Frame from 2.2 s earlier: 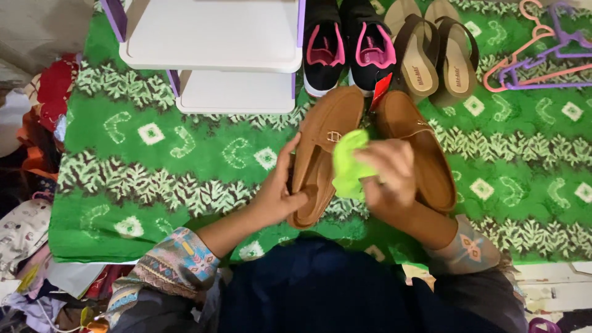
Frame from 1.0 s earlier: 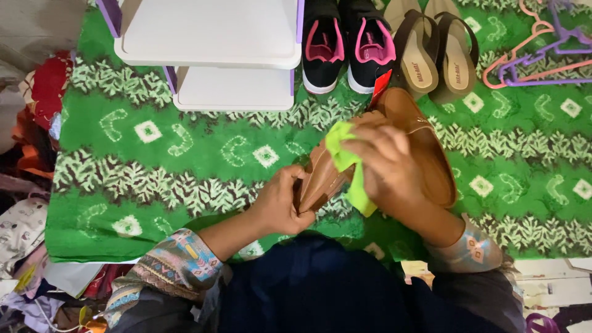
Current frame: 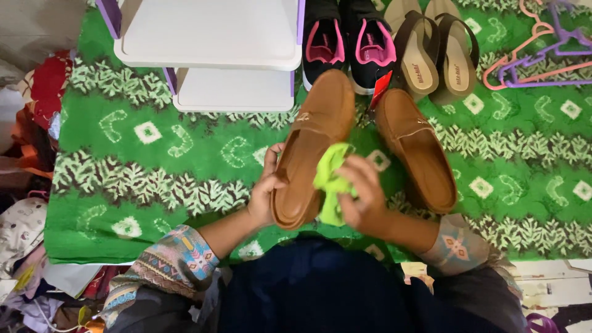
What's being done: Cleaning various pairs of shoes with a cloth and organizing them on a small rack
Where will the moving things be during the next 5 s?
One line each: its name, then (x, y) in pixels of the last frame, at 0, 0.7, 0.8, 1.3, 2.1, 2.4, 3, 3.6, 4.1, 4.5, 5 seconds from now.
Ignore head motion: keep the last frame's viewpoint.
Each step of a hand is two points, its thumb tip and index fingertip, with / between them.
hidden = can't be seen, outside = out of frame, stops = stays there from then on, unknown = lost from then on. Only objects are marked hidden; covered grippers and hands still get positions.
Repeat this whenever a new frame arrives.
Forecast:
brown leather loafer: (314, 146) (314, 154) (312, 152) (313, 141) (320, 143) (322, 152) (324, 154) (322, 151) (322, 153) (325, 147) (322, 155)
lime green cloth: (334, 180) (348, 158) (339, 171) (318, 207) (314, 176) (329, 187) (330, 194) (326, 165) (326, 174) stops
left hand: (282, 182)/(289, 147) (280, 181)/(298, 148) (279, 179)/(296, 146) (289, 172)/(284, 137) (304, 183)/(293, 141) (318, 200)/(307, 146) (317, 202)/(310, 147) (311, 194)/(299, 144) (317, 199)/(306, 146) (300, 168)/(300, 145) (318, 192)/(305, 148)
right hand: (342, 189)/(338, 169) (359, 164)/(356, 138) (351, 177)/(345, 152) (343, 214)/(325, 201) (324, 197)/(313, 166) (331, 174)/(329, 152) (330, 174)/(328, 145) (328, 189)/(322, 160) (330, 170)/(324, 149) (321, 209)/(308, 192) (323, 174)/(320, 148)

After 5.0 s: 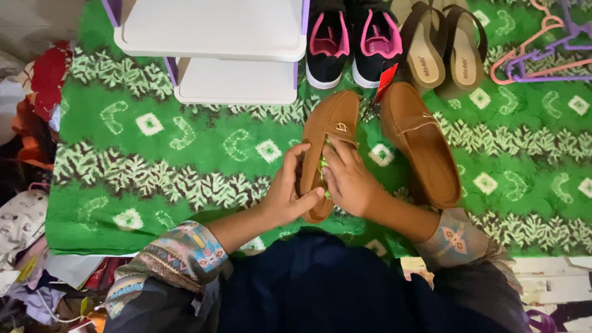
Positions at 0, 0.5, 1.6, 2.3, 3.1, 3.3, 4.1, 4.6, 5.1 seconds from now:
brown leather loafer: (324, 152) (325, 151) (330, 148) (321, 142) (326, 139) (332, 137) (318, 146) (320, 147) (330, 157)
lime green cloth: (325, 172) (329, 162) (320, 172) (319, 183) (357, 157) (365, 153) (347, 171) (318, 189) (336, 152)
left hand: (319, 190)/(306, 145) (313, 178)/(304, 145) (301, 167)/(314, 142) (297, 165)/(306, 134) (309, 182)/(298, 130) (308, 181)/(301, 128) (311, 175)/(299, 123) (316, 191)/(298, 128) (324, 206)/(311, 134)
right hand: (325, 172)/(322, 145) (331, 186)/(315, 173) (331, 190)/(335, 168) (322, 198)/(325, 173) (345, 151)/(353, 131) (353, 146)/(354, 123) (344, 147)/(342, 133) (332, 198)/(322, 177) (343, 167)/(340, 143)

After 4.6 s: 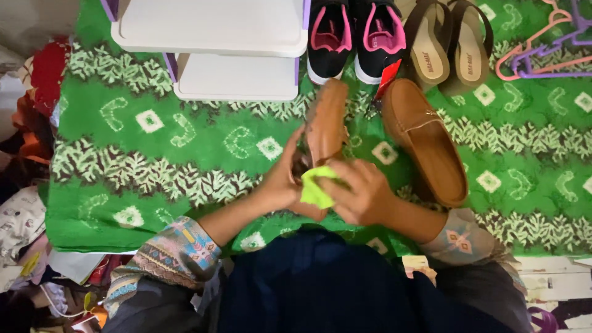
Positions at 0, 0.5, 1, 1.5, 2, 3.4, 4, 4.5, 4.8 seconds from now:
brown leather loafer: (322, 143) (332, 153) (334, 150) (334, 150) (338, 146) (312, 137) (312, 136) (317, 144) (309, 136)
lime green cloth: (319, 186) (338, 148) (339, 159) (336, 157) (334, 168) (375, 153) (325, 159) (341, 155) (331, 151)
left hand: (317, 188)/(300, 124) (325, 203)/(312, 130) (327, 204)/(315, 129) (327, 206)/(316, 132) (324, 202)/(315, 128) (297, 156)/(304, 124) (299, 156)/(302, 125) (309, 176)/(302, 127) (301, 165)/(296, 122)
right hand: (333, 195)/(323, 173) (345, 164)/(342, 139) (354, 168)/(346, 150) (347, 172)/(342, 149) (343, 176)/(343, 157) (393, 140)/(422, 119) (331, 184)/(328, 154) (337, 182)/(337, 154) (342, 193)/(334, 164)

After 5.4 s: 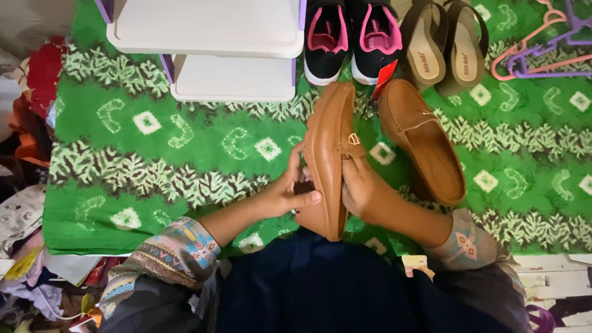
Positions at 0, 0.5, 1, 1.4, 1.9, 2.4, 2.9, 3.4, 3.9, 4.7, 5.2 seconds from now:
brown leather loafer: (329, 159) (319, 145) (324, 149) (324, 152) (309, 131) (308, 129) (314, 149) (270, 124) (206, 84) (193, 67) (201, 69)
lime green cloth: (334, 162) (336, 169) (338, 182) (338, 177) (332, 161) (323, 206) (334, 192) (328, 165) (324, 162) (321, 162) (325, 158)
left hand: (320, 194)/(308, 137) (313, 182)/(304, 128) (310, 186)/(301, 129) (316, 192)/(307, 133) (301, 167)/(294, 118) (278, 149)/(292, 116) (278, 153)/(308, 155) (247, 132)/(282, 128) (177, 66)/(209, 55) (219, 82)/(185, 61) (221, 85)/(181, 53)
right hand: (344, 183)/(336, 152) (344, 180)/(332, 145) (345, 188)/(333, 150) (341, 184)/(336, 148) (332, 198)/(326, 164) (333, 231)/(326, 207) (346, 188)/(342, 169) (349, 164)/(341, 146) (342, 162)/(338, 144) (339, 163)/(336, 148) (345, 163)/(338, 146)

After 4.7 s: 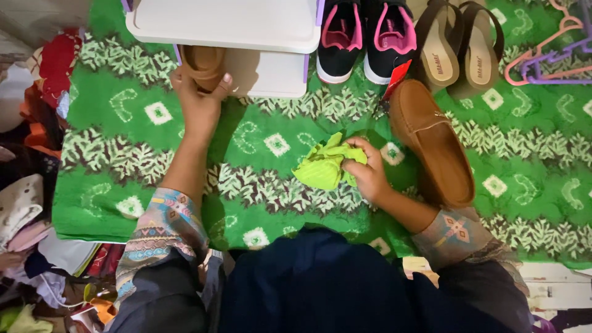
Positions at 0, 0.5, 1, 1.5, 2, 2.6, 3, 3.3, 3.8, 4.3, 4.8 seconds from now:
brown leather loafer: (432, 142) (432, 142) (432, 142) (421, 131) (394, 142) (340, 134) (332, 122) (337, 116) (349, 140) (350, 135) (349, 135)
lime green cloth: (327, 163) (332, 160) (423, 184) (435, 165) (434, 186) (357, 183) (359, 148) (348, 149) (404, 109) (418, 105) (388, 116)
left hand: (228, 80)/(195, 58) (230, 83)/(192, 51) (255, 101)/(236, 85) (267, 112)/(260, 103) (299, 146)/(296, 121) (317, 186)/(324, 138) (313, 177)/(313, 127) (316, 184)/(309, 123) (317, 192)/(319, 131) (307, 177)/(313, 127) (303, 176)/(307, 152)
right hand: (345, 164)/(343, 149) (352, 165)/(345, 147) (423, 162)/(430, 143) (450, 136)/(451, 128) (443, 148)/(432, 128) (366, 139)/(358, 127) (370, 148)/(381, 124) (337, 172)/(329, 156) (391, 116)/(406, 99) (407, 109)/(423, 97) (368, 128)/(394, 103)

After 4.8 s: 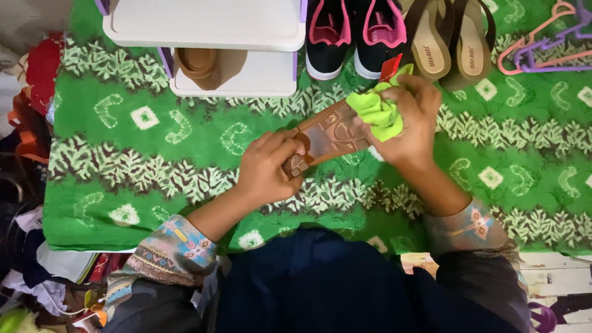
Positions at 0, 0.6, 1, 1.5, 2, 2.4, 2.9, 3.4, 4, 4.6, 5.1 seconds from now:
brown leather loafer: (340, 130) (344, 128) (328, 116) (337, 141) (327, 122) (306, 139) (277, 117) (246, 85) (247, 69) stops
lime green cloth: (379, 108) (425, 98) (356, 132) (404, 91) (384, 106) (367, 116) (357, 116) (354, 115) (354, 115) (354, 115) (353, 121)
left hand: (296, 172)/(298, 148) (305, 173)/(297, 149) (301, 168)/(292, 145) (305, 178)/(303, 157) (285, 159)/(299, 146) (276, 163)/(298, 148) (249, 145)/(270, 126) (220, 98)/(246, 89) (220, 97)/(239, 89) (221, 106)/(235, 92) (231, 111)/(238, 93)
right hand: (360, 122)/(385, 95) (405, 101)/(430, 80) (332, 157)/(352, 145) (385, 112)/(402, 85) (399, 98)/(380, 87) (382, 103)/(366, 95) (379, 104)/(357, 100) (377, 103)/(359, 96) (375, 105)/(359, 98) (374, 106)/(361, 98) (372, 120)/(365, 106)

